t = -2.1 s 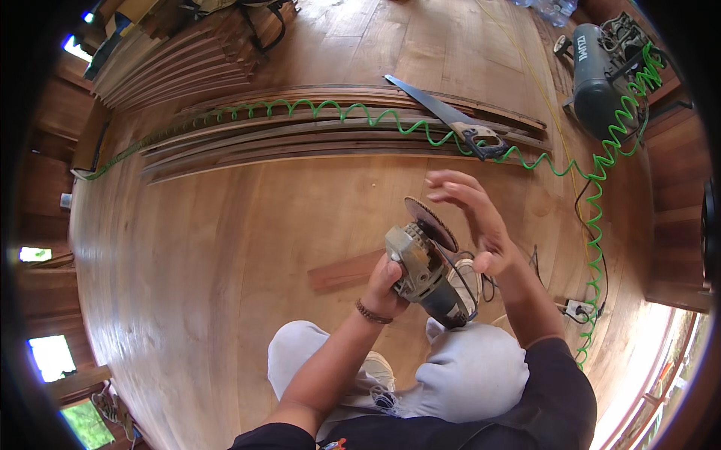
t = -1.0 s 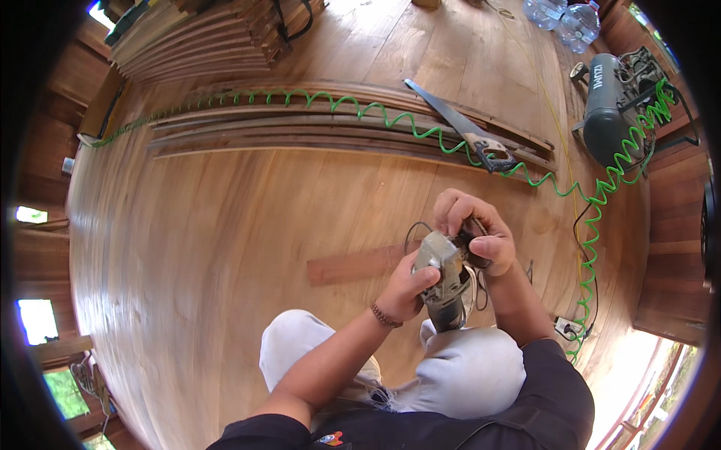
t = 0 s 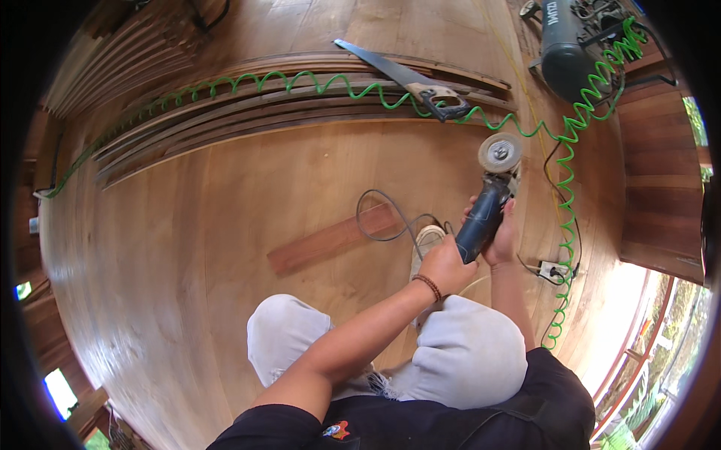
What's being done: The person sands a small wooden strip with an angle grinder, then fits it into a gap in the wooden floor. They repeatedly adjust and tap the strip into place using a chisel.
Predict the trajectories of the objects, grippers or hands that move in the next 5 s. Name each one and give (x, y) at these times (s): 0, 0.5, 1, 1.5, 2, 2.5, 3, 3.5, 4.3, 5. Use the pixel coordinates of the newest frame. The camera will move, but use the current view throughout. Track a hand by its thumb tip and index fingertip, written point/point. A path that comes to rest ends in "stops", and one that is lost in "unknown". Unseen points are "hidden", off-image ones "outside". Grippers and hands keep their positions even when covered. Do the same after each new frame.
angle grinder with sanding disc: (489, 205) (482, 203) (497, 206) (563, 190) (616, 172) (453, 152) (441, 178) (458, 189) (322, 284) (331, 279)
short reddish wooden strip: (332, 240) (332, 240) (332, 240) (328, 241) (333, 208) (246, 193) (270, 244) (266, 251) (246, 250) (260, 254)
left hand: (474, 266)/(454, 251) (474, 264)/(451, 249) (481, 267)/(470, 256) (371, 218)/(357, 205) (355, 206)/(341, 185) (280, 180)/(245, 173) (241, 263)/(249, 264) (301, 235)/(287, 214) (266, 242)/(255, 220) (281, 237)/(270, 223)
right hand: (516, 200)/(482, 195) (507, 198)/(471, 205) (520, 206)/(491, 191) (557, 185)/(561, 172) (600, 180)/(610, 162) (433, 195)/(441, 145) (425, 211)/(432, 167) (443, 223)/(453, 182) (326, 330)/(329, 267) (337, 318)/(336, 259)

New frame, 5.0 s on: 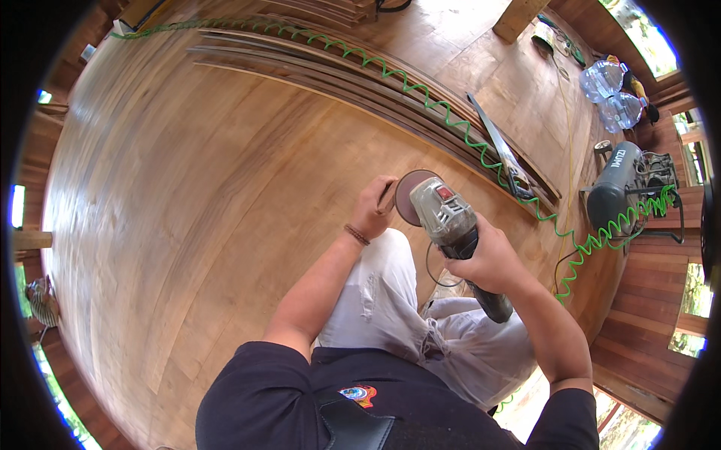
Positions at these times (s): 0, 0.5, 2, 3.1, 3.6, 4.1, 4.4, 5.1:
angle grinder with sanding disc: (454, 235) (458, 234) (478, 220) (470, 231) (475, 228) (469, 233) (475, 228) (473, 226)
short reddish wooden strip: (388, 197) (390, 199) (401, 201) (400, 206) (402, 202) stops
right hand: (449, 260)/(458, 227) (452, 260)/(464, 225) (470, 242)/(481, 212) (465, 254)/(466, 224) (469, 252)/(469, 223) (463, 257)/(466, 225) (467, 254)/(471, 221) (464, 253)/(473, 220)

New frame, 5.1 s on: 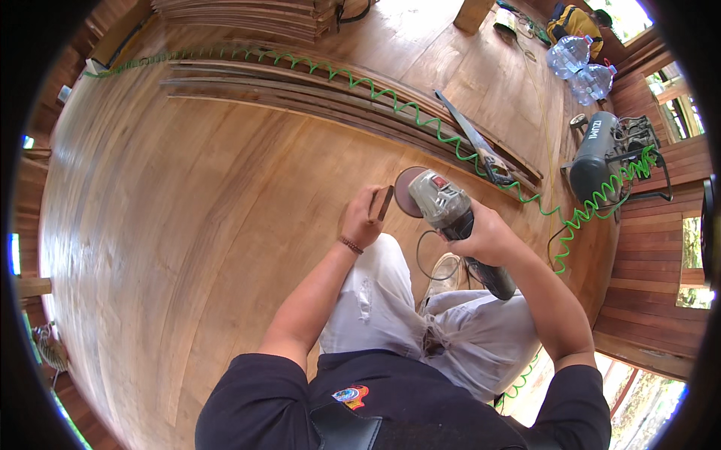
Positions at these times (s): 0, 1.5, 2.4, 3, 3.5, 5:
angle grinder with sanding disc: (453, 219) (438, 227) (467, 207) (450, 222) (447, 218) (468, 212)
short reddish wooden strip: (381, 204) (374, 209) (379, 201) (371, 204) (373, 206) (361, 199)
left hand: (380, 205)/(382, 191) (382, 205)/(386, 191) (382, 207)/(381, 187) (384, 203)/(381, 185) (384, 208)/(382, 188) (364, 198)/(359, 189)
right hand: (448, 246)/(453, 213) (440, 256)/(444, 220) (459, 232)/(465, 200) (446, 245)/(445, 215) (442, 241)/(440, 213) (456, 234)/(460, 207)

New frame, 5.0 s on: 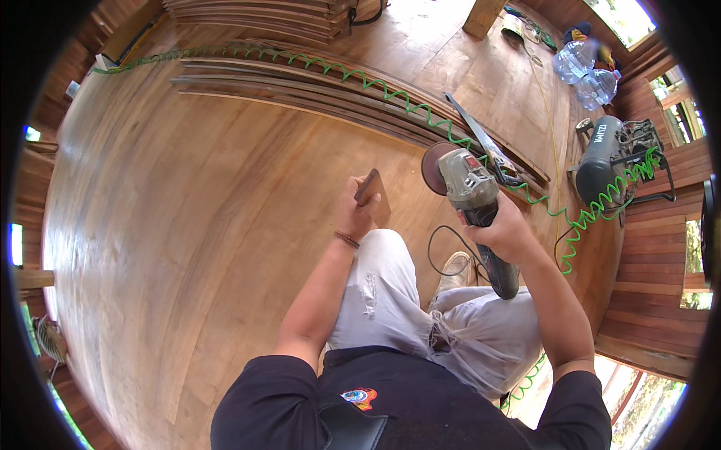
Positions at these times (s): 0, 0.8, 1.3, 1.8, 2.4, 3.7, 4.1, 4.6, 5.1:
angle grinder with sanding disc: (478, 206) (445, 222) (458, 209) (457, 207) (465, 206) (454, 217) (450, 226) stops
short reddish wooden strip: (373, 195) (381, 197) (389, 188) (388, 190) (391, 189) (378, 207) (380, 211) (384, 214) (385, 217)
left hand: (376, 194)/(372, 185) (397, 196)/(403, 186) (394, 194)/(400, 180) (397, 196)/(402, 184) (394, 196)/(403, 181) (388, 212)/(394, 209) (391, 215)/(394, 212) (392, 217)/(395, 215) (393, 221)/(400, 212)
right hand: (467, 227)/(470, 201) (444, 248)/(451, 213) (451, 235)/(460, 203) (452, 230)/(462, 199) (458, 229)/(463, 201) (451, 243)/(459, 211) (448, 254)/(455, 220) stops

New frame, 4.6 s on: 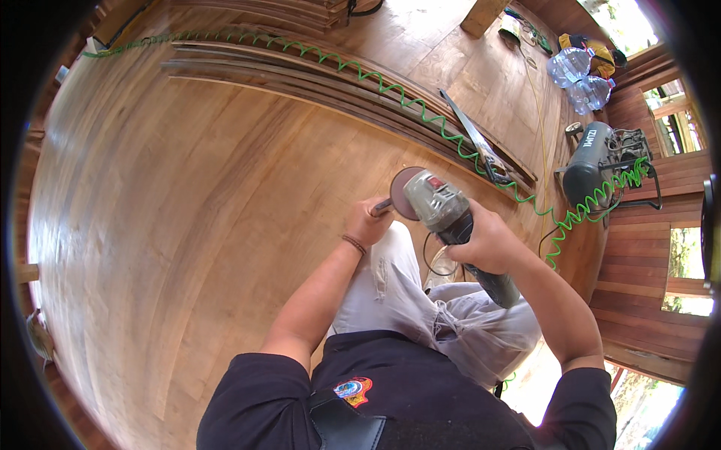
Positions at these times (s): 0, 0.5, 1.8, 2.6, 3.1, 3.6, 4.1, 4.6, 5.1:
angle grinder with sanding disc: (451, 223) (447, 224) (438, 228) (464, 219) (454, 224) (453, 221) (466, 221) (457, 223) (452, 226)
right hand: (450, 250)/(457, 214) (449, 253)/(456, 215) (447, 257)/(453, 219) (465, 244)/(471, 209) (459, 252)/(466, 214) (458, 248)/(466, 211) (467, 247)/(475, 209) (460, 249)/(465, 214) (455, 253)/(462, 212)

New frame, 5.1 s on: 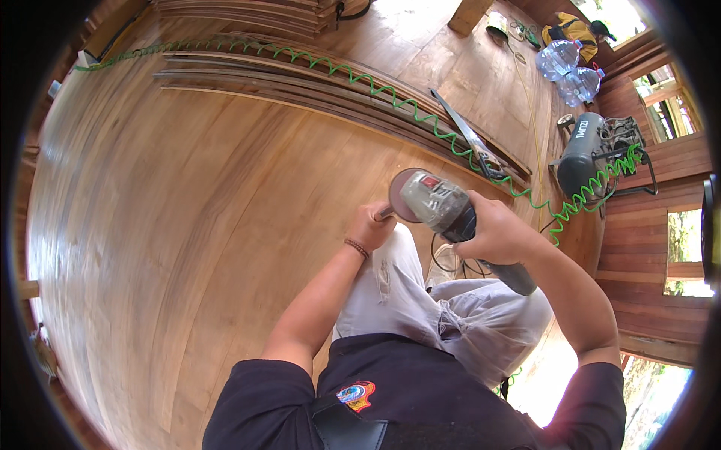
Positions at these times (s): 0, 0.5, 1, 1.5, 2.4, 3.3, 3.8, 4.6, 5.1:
angle grinder with sanding disc: (455, 219) (501, 195) (538, 184) (516, 173) (421, 195) (422, 206) (422, 206) hidden hidden
short reddish wooden strip: (383, 214) (382, 203) (363, 193) (351, 200) (318, 229) (293, 129) hidden hidden hidden
left hand: (392, 215)/(395, 213) (388, 208)/(395, 200) (369, 195)/(374, 180) (354, 204)/(365, 189) (326, 236)/(331, 222) (302, 133)/(299, 77) unknown
right hand: (458, 248)/(462, 207) (484, 212)/(487, 184) (504, 173)/(505, 165) (504, 155)/(496, 156) (421, 185)/(406, 193) (493, 205)/(499, 202) outside unknown

